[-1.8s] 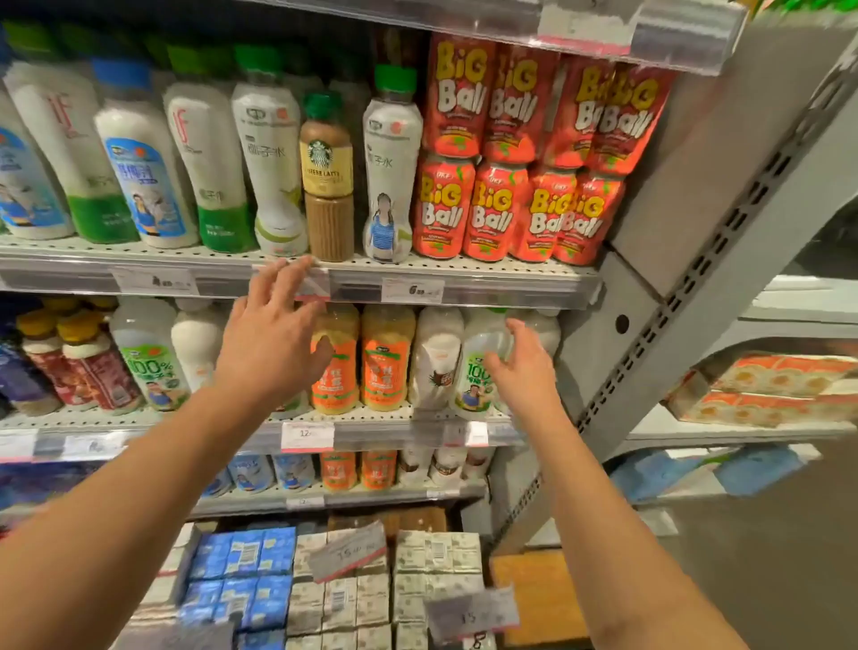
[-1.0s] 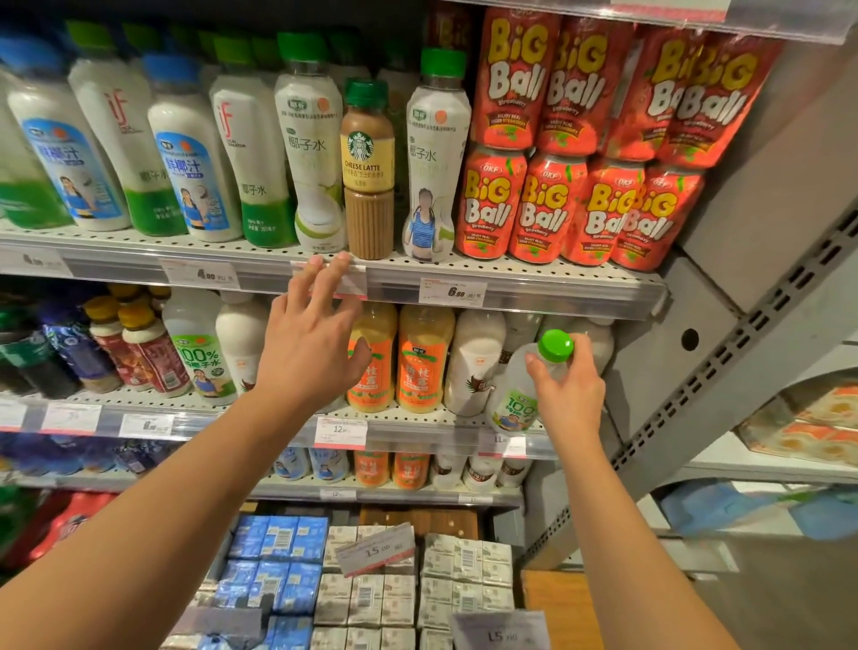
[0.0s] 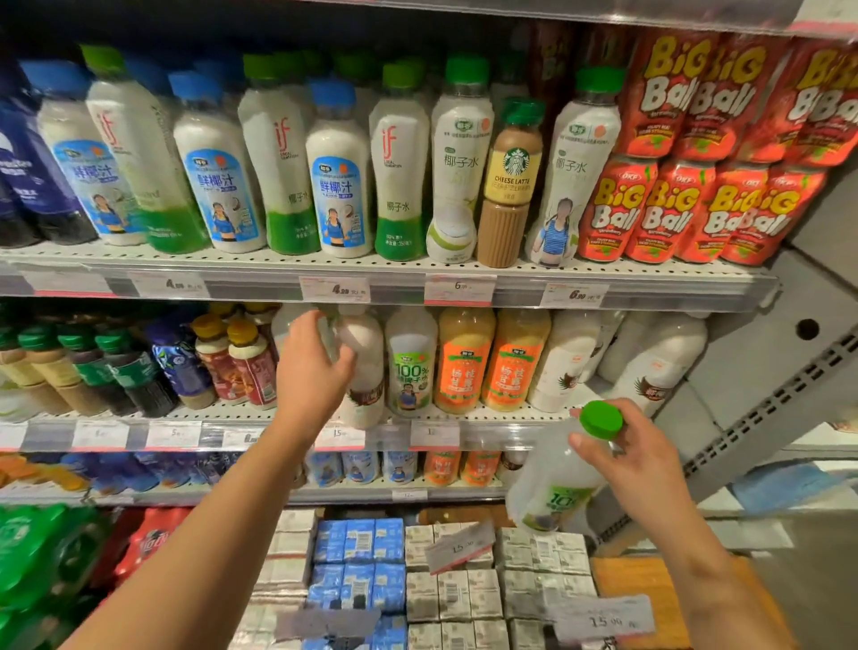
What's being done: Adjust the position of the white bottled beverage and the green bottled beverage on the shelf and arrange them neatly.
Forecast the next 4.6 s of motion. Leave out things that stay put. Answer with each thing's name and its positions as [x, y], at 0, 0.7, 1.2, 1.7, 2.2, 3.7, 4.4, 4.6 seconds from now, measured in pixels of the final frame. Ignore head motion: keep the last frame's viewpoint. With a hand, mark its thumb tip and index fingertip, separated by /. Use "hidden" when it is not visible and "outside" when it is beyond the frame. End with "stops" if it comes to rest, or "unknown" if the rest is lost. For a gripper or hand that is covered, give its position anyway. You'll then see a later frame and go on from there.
clear 100% coconut water bottle with green cap: [560, 472] [526, 479] [397, 416] [354, 370] [359, 355] stops
white coconut drink bottle with white cap: [362, 369] [354, 381] [255, 431] [199, 529] [225, 493] [441, 442] [493, 455] [492, 454]
left hand: [347, 346]/[327, 321] [376, 334]/[353, 349] [250, 373]/[245, 381] [191, 473]/[194, 469] [220, 443]/[222, 430] [424, 405]/[416, 383] [379, 350]/[329, 332] [371, 349]/[328, 338]
right hand: [569, 438]/[582, 421] [534, 433]/[546, 417] [384, 380]/[396, 364] [331, 327]/[357, 331] [358, 390]/[381, 383] [418, 471]/[454, 411] [468, 476]/[506, 424] [467, 475]/[504, 424]

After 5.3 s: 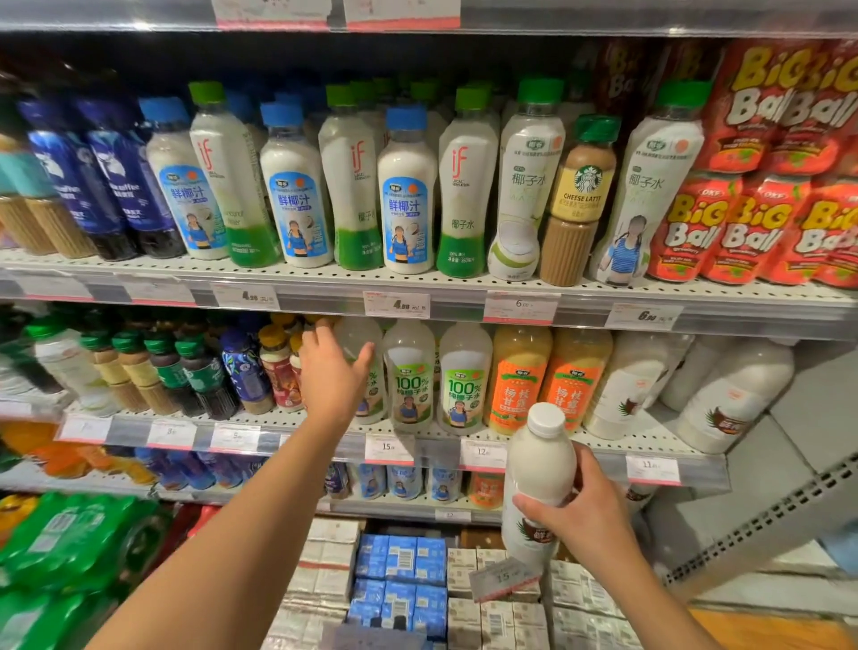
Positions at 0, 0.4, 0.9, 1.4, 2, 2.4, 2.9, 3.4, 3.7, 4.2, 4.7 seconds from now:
white coconut drink bottle with white cap: [539, 485] [549, 483] [547, 475] [604, 472] [743, 443] [746, 412] [727, 402] [717, 395] [712, 387] [708, 403] [708, 403]
left hand: [370, 343]/[326, 329] [376, 326]/[349, 327] [377, 326]/[352, 317] [387, 353]/[365, 332] [617, 374]/[644, 340] [616, 351]/[629, 321] [621, 347]/[614, 341] [624, 348]/[640, 298] [622, 346]/[640, 297] [601, 361]/[620, 302] [493, 350]/[495, 292]
right hand: [513, 507]/[550, 450] [526, 511]/[561, 454] [524, 498]/[559, 444] [563, 489]/[603, 449] [675, 447]/[725, 420] [684, 411]/[727, 393] [665, 403]/[713, 381] [667, 419]/[714, 420] [669, 405]/[702, 413] [657, 432]/[687, 441] [622, 143]/[629, 106]

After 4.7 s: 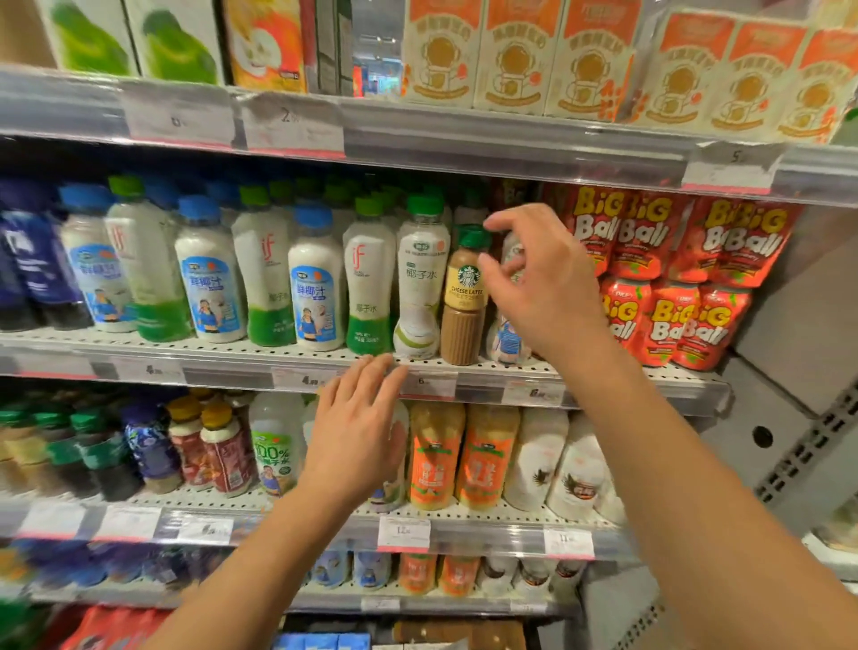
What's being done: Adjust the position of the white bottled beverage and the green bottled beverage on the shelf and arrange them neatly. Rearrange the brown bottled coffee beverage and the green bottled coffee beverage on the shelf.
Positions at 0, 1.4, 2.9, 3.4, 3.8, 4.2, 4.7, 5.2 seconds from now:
brown Starbucks cheese latte bottle: [465, 298] [474, 340] [99, 460] outside outside outside outside outside
left hand: [395, 427]/[399, 371] [337, 467]/[335, 422] outside outside outside outside outside outside
right hand: [482, 255]/[487, 227] [467, 313]/[480, 271] [54, 432]/[69, 397] outside outside outside outside outside

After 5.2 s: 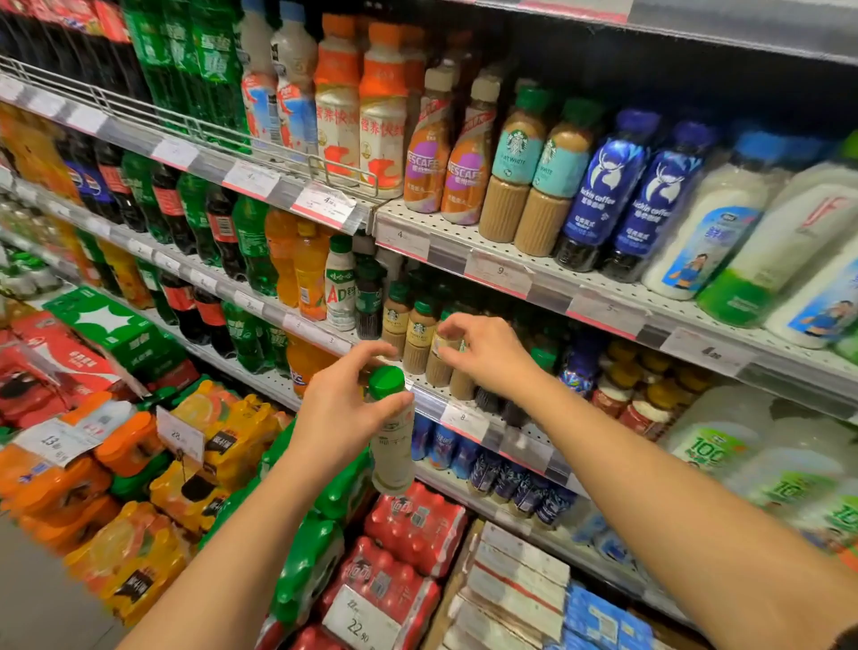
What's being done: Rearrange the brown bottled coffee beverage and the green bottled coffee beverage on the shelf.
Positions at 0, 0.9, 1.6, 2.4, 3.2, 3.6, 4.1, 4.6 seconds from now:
white coconut water bottle with green cap: [391, 434] outside outside outside outside stops
left hand: [411, 396]/[396, 358] outside outside outside outside outside outside outside
right hand: [440, 350]/[439, 334] [741, 537]/[763, 478] outside outside outside outside outside outside

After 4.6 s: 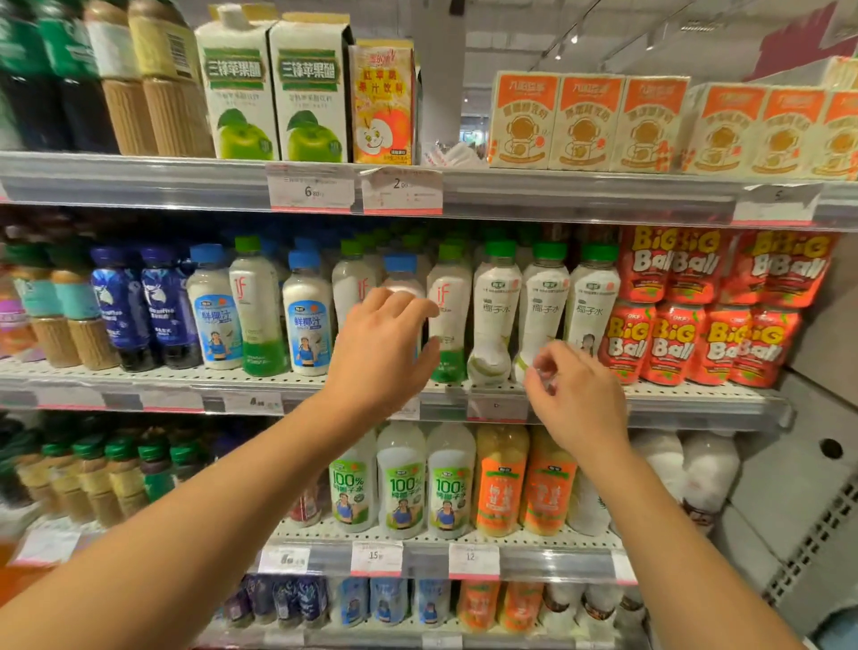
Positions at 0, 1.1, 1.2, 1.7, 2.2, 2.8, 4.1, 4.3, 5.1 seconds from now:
white coconut milk bottle with blue cap: [401, 284] [391, 328] [387, 325] [397, 332] [374, 413] [275, 356] [241, 301] stops
white and green 'if' coconut water bottle: [256, 307] [256, 307] [256, 307] [256, 307] [260, 310] [129, 369] [201, 401] [270, 381] [391, 315]
left hand: [430, 339]/[427, 314] [321, 431]/[319, 429] [320, 429]/[319, 428] [257, 330]/[266, 317] [276, 293]/[233, 254] [158, 351]/[125, 301] [225, 385]/[202, 347] [280, 377]/[257, 338] [325, 444]/[335, 397]
right hand: [535, 370]/[539, 373] [377, 284]/[395, 257] [372, 285]/[391, 263] [395, 313]/[408, 283] [361, 359]/[375, 330] [247, 302]/[268, 275] [164, 482]/[250, 386] [266, 437]/[315, 383] [370, 345]/[416, 330]

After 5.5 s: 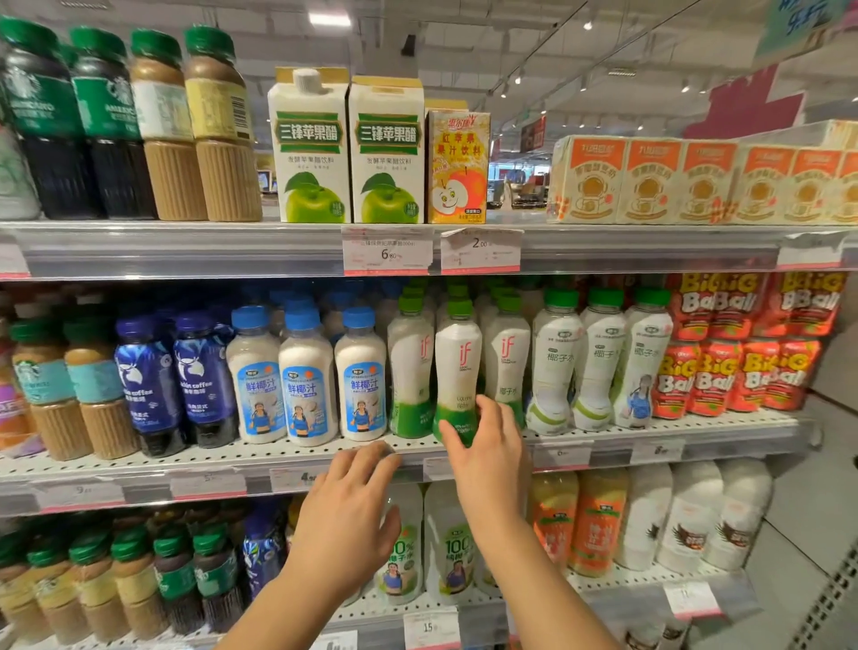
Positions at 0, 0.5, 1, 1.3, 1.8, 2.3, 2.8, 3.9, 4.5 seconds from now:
left hand: [394, 521]/[394, 471] [397, 410]/[397, 371] [446, 344]/[404, 281] [429, 340]/[403, 282] [424, 342]/[406, 282] [364, 318]/[349, 271] [275, 334]/[254, 302] [254, 400]/[258, 356] [193, 601]/[191, 541]
right hand: [444, 425]/[479, 403] [503, 357]/[514, 339] [489, 341]/[511, 284] [492, 347]/[511, 287] [490, 351]/[509, 287] [475, 345]/[482, 296] [293, 338]/[307, 294] [328, 424]/[329, 380] [328, 584]/[325, 537]

